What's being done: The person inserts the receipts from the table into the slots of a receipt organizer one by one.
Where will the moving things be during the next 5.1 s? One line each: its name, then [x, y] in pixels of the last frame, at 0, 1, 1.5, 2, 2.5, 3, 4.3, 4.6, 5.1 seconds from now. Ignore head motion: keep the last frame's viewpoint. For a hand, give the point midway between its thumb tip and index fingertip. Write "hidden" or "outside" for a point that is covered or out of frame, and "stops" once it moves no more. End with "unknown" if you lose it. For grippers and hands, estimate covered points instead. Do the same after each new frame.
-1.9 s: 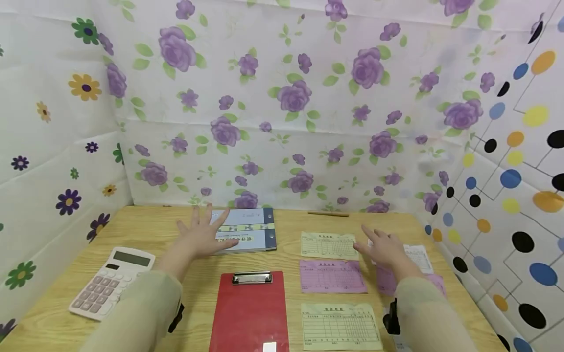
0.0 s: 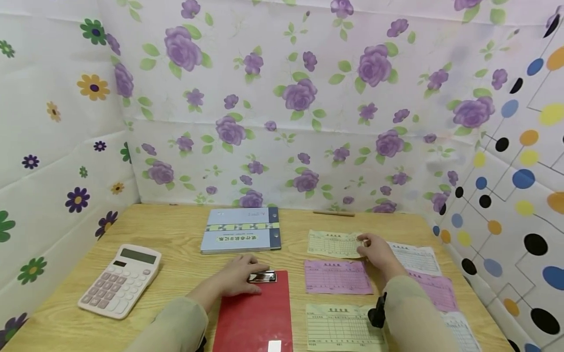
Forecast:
red clipboard: [254, 314] [250, 312] [248, 312] [251, 323] [253, 327] [252, 328] [250, 320] stops
yellow receipt: [336, 244] [318, 250] [286, 283] [253, 306] [242, 306] [241, 305] [242, 297] stops
left hand: [263, 275] [249, 270] [243, 273] stops
right hand: [352, 241] [338, 238] [305, 260] [275, 281] [263, 290] [261, 292] [290, 270] [324, 266] [354, 274]

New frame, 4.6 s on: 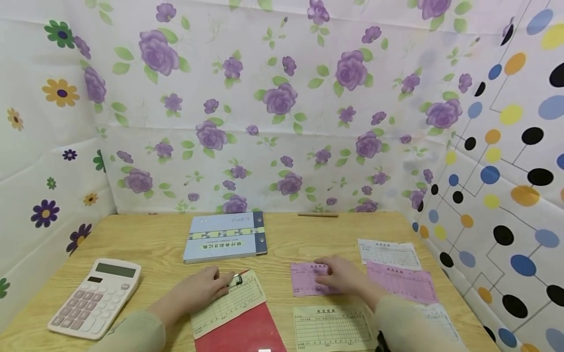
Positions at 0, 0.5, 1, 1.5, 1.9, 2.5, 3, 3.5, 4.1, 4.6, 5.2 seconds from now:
red clipboard: [236, 327] [235, 327] [235, 326] [236, 327] [236, 327] [236, 328] [236, 328] [254, 338] [249, 336] stops
pink receipt: [316, 279] [316, 279] [322, 277] [321, 277] [321, 277] [314, 273] [284, 290] [240, 317] [231, 316] [228, 316] [227, 313]
right hand: [310, 268] [339, 274] [340, 277] [340, 276] [341, 267] [332, 262] [304, 272] [265, 292] [252, 293] [249, 295] [248, 294]

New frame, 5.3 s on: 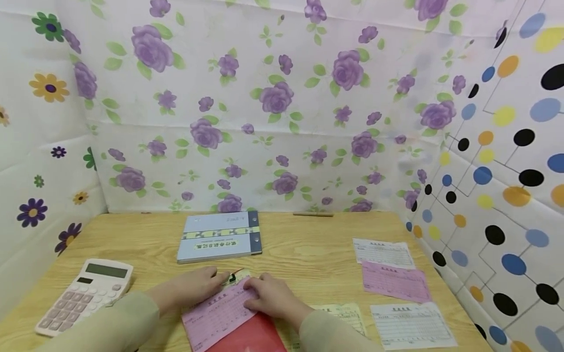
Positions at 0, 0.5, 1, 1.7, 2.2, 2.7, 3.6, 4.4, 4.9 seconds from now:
yellow receipt: [342, 317] [342, 317] [342, 317] [342, 317] [323, 326] [323, 310] [322, 310] [312, 289] [279, 285]
right hand: [243, 294] [239, 287] [242, 283] [314, 296] [333, 306] [336, 288] [338, 294] [328, 267] [299, 261]

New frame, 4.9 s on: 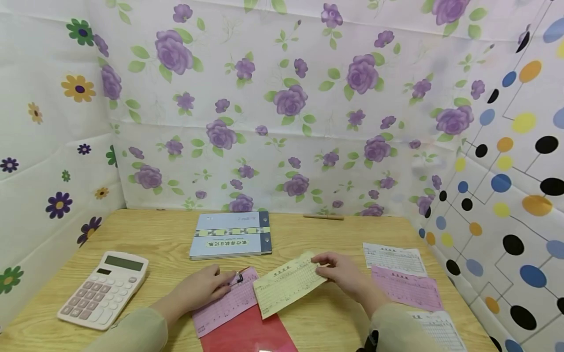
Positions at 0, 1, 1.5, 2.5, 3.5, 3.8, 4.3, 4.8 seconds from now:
red clipboard: [243, 325] [255, 333] [256, 334] [242, 326] stops
yellow receipt: [289, 285] [232, 316] [231, 315] [227, 304] [233, 302] stops
white receipt: [436, 330] [436, 330] [436, 330] [436, 330] [436, 330] [436, 330] [416, 338] [391, 330]
right hand: [309, 263] [254, 291] [248, 295] [247, 284] [312, 281] [341, 290] [367, 303] [344, 296]

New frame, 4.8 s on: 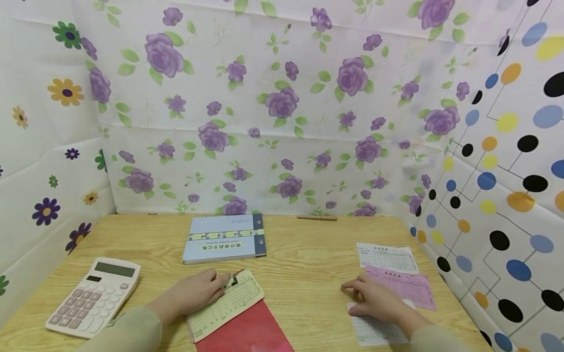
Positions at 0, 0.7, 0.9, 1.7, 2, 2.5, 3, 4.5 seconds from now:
white receipt: [383, 327] [346, 313] [348, 313] [352, 309] [352, 308] [349, 311] [330, 294] [243, 306]
right hand: [338, 295] [312, 285] [327, 286] [367, 302] [367, 303] [365, 300] [345, 280] [263, 284]

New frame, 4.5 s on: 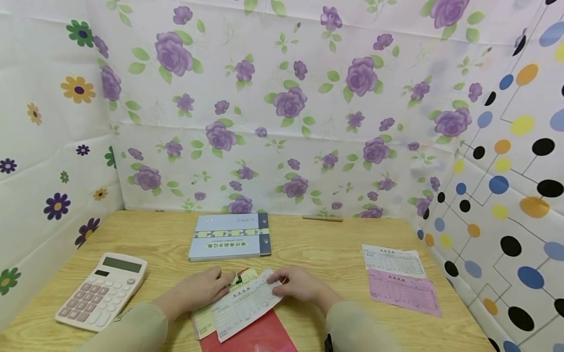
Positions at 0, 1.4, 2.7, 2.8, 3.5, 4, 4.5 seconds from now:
white receipt: [248, 305] [229, 310] [232, 304] stops
right hand: [267, 284] [246, 293] [266, 280] [275, 278] [336, 270] [372, 274] [401, 282]

